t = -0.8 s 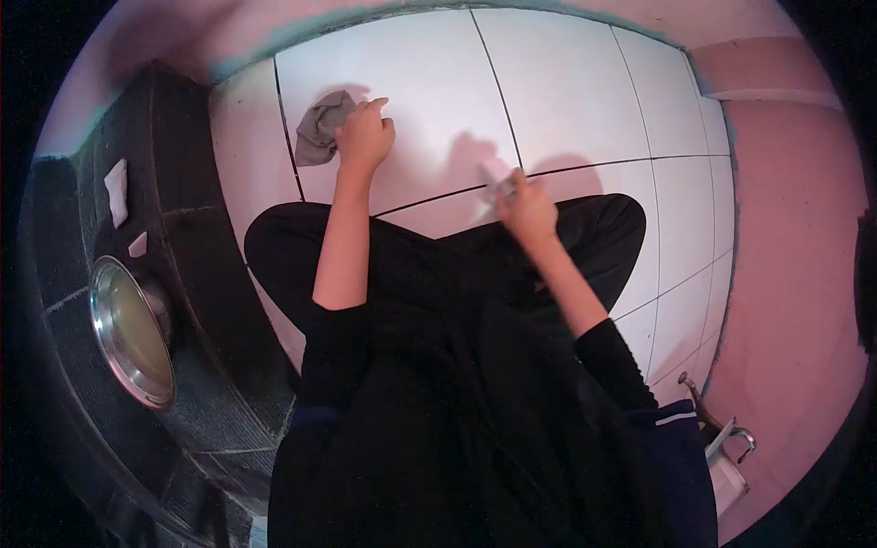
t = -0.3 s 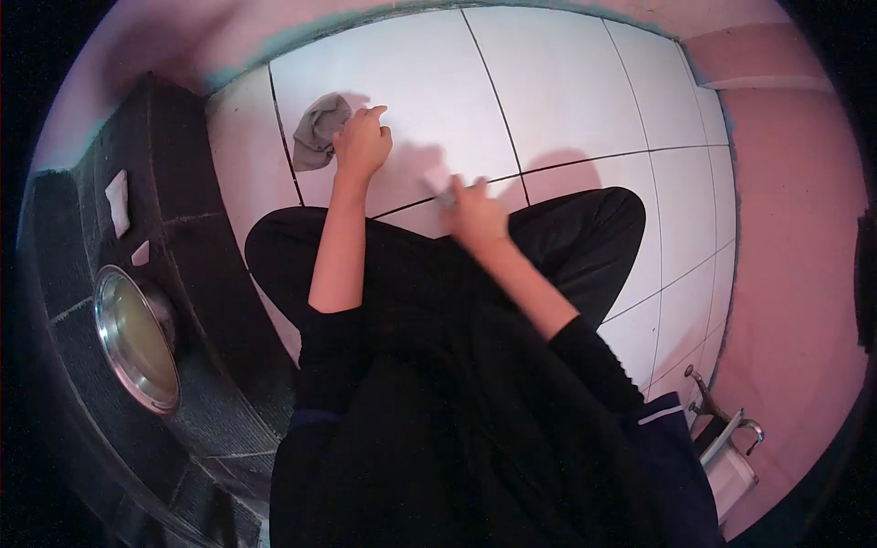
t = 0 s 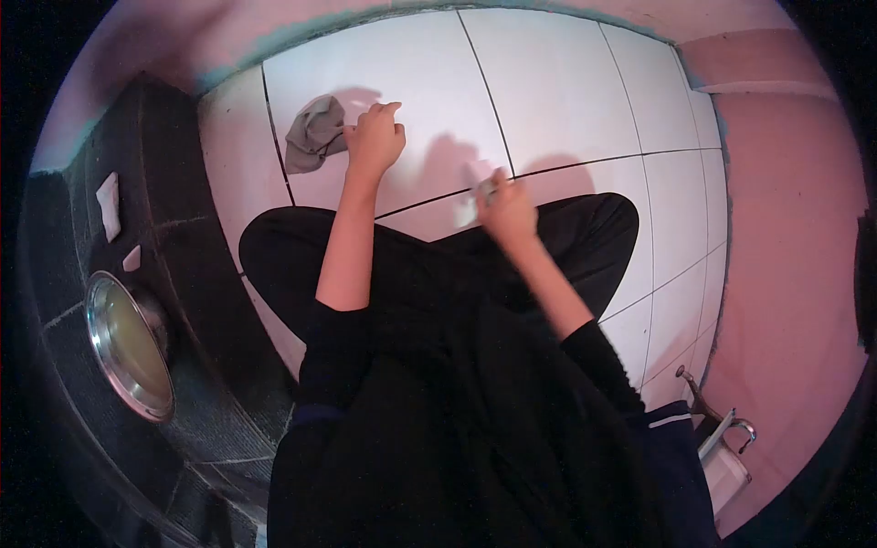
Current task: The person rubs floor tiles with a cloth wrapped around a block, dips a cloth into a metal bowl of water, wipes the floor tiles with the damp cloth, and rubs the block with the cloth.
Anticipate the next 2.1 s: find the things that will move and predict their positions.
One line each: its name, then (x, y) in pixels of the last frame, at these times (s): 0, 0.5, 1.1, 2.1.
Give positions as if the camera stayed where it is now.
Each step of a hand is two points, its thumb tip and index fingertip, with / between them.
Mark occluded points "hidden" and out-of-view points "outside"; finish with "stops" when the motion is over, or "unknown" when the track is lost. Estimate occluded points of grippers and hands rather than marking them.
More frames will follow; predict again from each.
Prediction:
cloth-wrapped scrubbing block: (484, 186) (499, 189) (496, 193) (486, 168)
right hand: (480, 194)/(495, 170) (495, 198)/(513, 183) (494, 195)/(515, 184) (483, 165)/(499, 157)

